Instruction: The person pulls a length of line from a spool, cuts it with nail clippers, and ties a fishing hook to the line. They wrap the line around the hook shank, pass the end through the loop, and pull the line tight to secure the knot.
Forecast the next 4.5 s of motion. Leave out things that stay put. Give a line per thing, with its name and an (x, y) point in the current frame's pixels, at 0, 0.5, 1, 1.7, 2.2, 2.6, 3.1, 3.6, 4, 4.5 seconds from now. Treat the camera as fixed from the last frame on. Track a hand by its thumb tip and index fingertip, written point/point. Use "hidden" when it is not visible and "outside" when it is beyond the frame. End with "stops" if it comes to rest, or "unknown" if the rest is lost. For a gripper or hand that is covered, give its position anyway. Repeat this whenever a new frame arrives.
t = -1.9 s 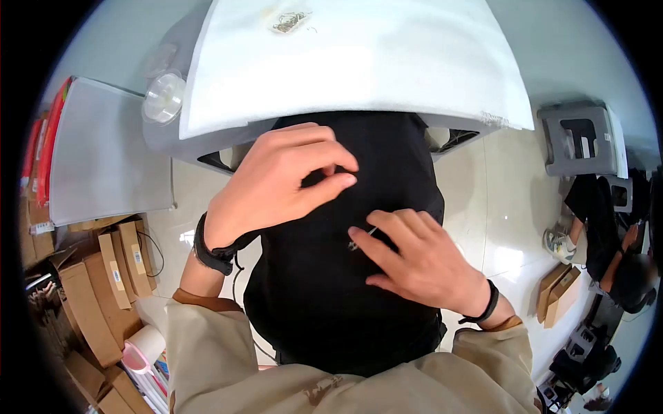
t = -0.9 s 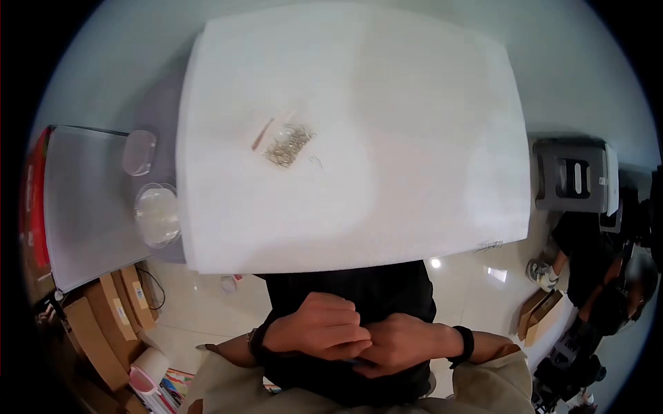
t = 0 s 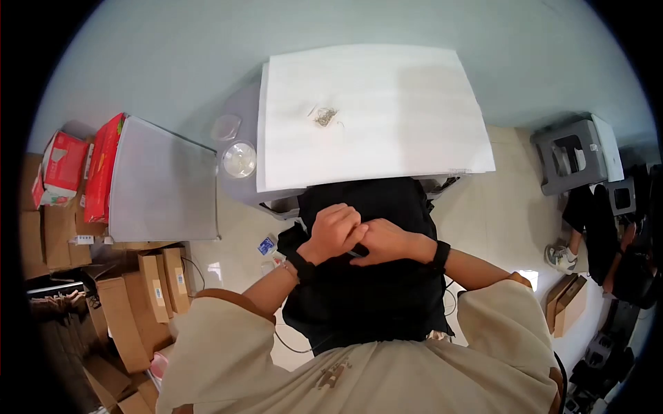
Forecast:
blue and silver nail clippers: (355, 253) (359, 258) (377, 237) hidden hidden hidden hidden hidden (375, 147) (372, 130)
left hand: (366, 225)/(352, 227) (379, 245)/(358, 233) (375, 234)/(362, 225) (371, 221)/(359, 221) (372, 222)/(355, 225) (372, 223)/(355, 226) (370, 223)/(355, 225) (368, 220)/(356, 221) (364, 151)/(357, 161) (362, 139)/(350, 146)
right hand: (355, 262)/(357, 244) (364, 269)/(362, 251) (388, 248)/(388, 242) (382, 236)/(385, 225) (378, 236)/(380, 223) (377, 236)/(379, 223) (378, 234)/(381, 223) (378, 230)/(383, 221) (371, 153)/(379, 148) (367, 128)/(374, 121)

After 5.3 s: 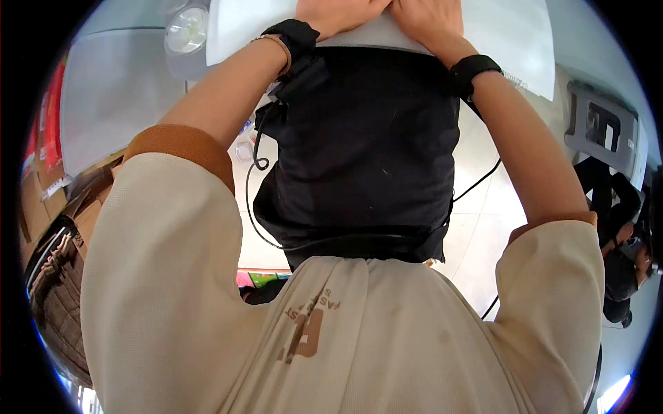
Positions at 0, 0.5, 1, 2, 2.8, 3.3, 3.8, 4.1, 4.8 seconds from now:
left hand: outside/(359, 0) outside outside outside (286, 189)/(285, 184) (353, 128)/(324, 99) (352, 125)/(325, 97) (350, 139)/(325, 110) (324, 153)/(307, 144)
right hand: outside (362, 173)/(350, 145) (355, 174)/(345, 140) (500, 204)/(514, 194) (448, 158)/(448, 149) (450, 148)/(449, 144) (448, 138)/(448, 140) (457, 145)/(456, 147) (451, 152)/(458, 163)

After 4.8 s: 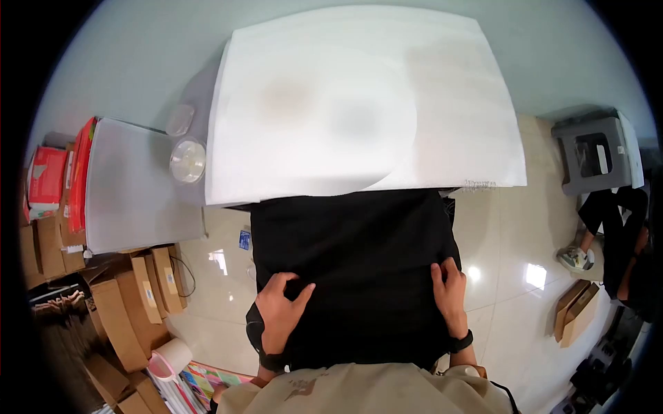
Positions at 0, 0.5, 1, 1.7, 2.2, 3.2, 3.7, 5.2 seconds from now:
clear spool of fishing line: (187, 161) (187, 161) (187, 161) (187, 161) (187, 161) (187, 161) (192, 164) (360, 410)
black cloth: (355, 279) (363, 280) (358, 265) (357, 274) stops
left hand: (311, 286)/(296, 278) (319, 252)/(302, 249) (322, 254)/(308, 255) (287, 240)/(280, 241) (266, 195)/(230, 166) (191, 198)/(162, 185) (186, 165)/(172, 169) (355, 411)/(365, 402)
right hand: (435, 265)/(445, 273) (444, 261)/(454, 263) (431, 245)/(435, 246) (523, 206)/(530, 195) (516, 148)/(517, 142) (544, 161)/(544, 150) (443, 200)/(447, 188) (405, 377)/(393, 367)

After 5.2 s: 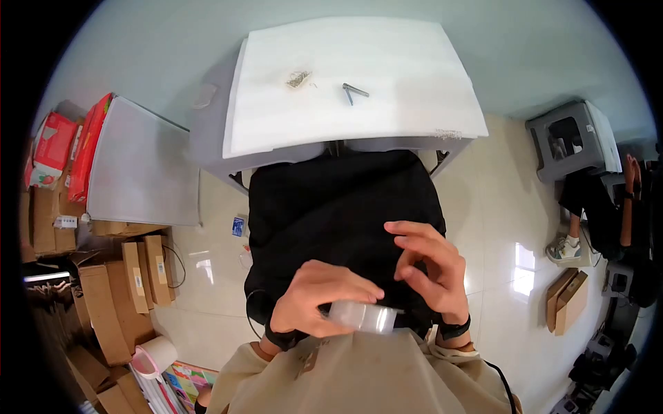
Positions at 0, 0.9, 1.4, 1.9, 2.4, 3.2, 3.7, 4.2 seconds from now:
clear spool of fishing line: (364, 317) (370, 338) (334, 275) (332, 275) (287, 254) (304, 222) (327, 226) (326, 227)
length of clear fishing line: hidden hidden (333, 224) (373, 236) (380, 244) (397, 220) (395, 214) (364, 227)
left hand: (358, 322)/(368, 297) (373, 347)/(383, 327) (338, 287)/(331, 240) (328, 286)/(325, 241) (282, 257)/(264, 225) (304, 222)/(292, 196) (329, 235)/(326, 209) (328, 230)/(324, 209)
right hand: (404, 270)/(392, 242) (395, 318)/(396, 317) (385, 273)/(384, 283) (417, 232)/(406, 212) (459, 244)/(468, 247) (503, 226)/(509, 240) (424, 217)/(433, 185) (373, 229)/(379, 224)

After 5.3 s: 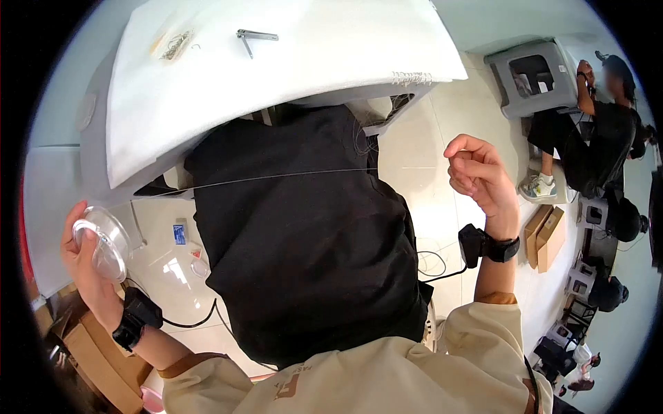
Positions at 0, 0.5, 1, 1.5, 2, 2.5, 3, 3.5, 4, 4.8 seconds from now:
blue and silver nail clippers: (253, 39) (253, 39) (253, 39) (253, 39) (253, 39) (253, 39) (251, 37) (314, 275) (312, 301) (343, 315)
clear spool of fishing line: (102, 244) (167, 282) (224, 264) (244, 273) (238, 254) (232, 254) (239, 245) (217, 252) (233, 283) (259, 306)
length of clear fishing line: (311, 172) (325, 213) (359, 207) (343, 220) (319, 239) (332, 252) (317, 249) (335, 245) hidden hidden
left hand: (91, 227)/(87, 204) (168, 278)/(156, 235) (238, 261)/(218, 229) (271, 276)/(240, 257) (259, 258)/(233, 242) (256, 262)/(229, 247) (256, 251)/(236, 233) (238, 268)/(206, 242) (263, 310)/(220, 292) (289, 327)/(265, 320)
right hand: (458, 162)/(449, 155) (471, 180)/(466, 174) (480, 188)/(478, 182) (305, 240)/(291, 210) (310, 237)/(317, 232) (332, 183)/(337, 155) (253, 48)/(281, 38) (327, 301)/(319, 268) (330, 331)/(301, 280) (384, 349)/(329, 296)

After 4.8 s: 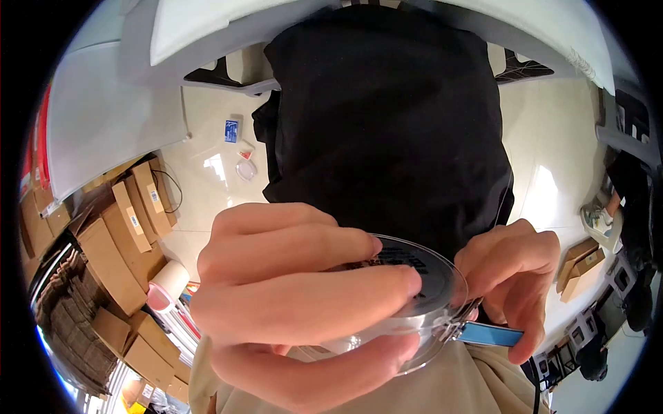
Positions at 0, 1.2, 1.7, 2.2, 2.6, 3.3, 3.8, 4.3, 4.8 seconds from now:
blue and silver nail clippers: (482, 332) (385, 259) (244, 241) (210, 249) (164, 134) hidden hidden hidden hidden
clear spool of fishing line: (383, 305) (310, 261) (207, 241) (180, 247) (107, 195) (143, 24) (129, 25) stops
length of clear fishing line: hidden (443, 190) (402, 175) (384, 133) hidden hidden (292, 150) (347, 154) (431, 185)
left hand: (407, 335)/(408, 350) (334, 265)/(317, 254) (234, 250)/(205, 231) (190, 263)/(169, 249) (86, 181)/(88, 174) (127, 10)/(121, 16) (251, 190)/(240, 180) (285, 163)/(301, 131) (352, 166)/(430, 148)
right hand: (507, 386)/(468, 297) (401, 283)/(381, 245) (252, 254)/(256, 247) (218, 260)/(226, 262) (100, 216)/(151, 121) unknown

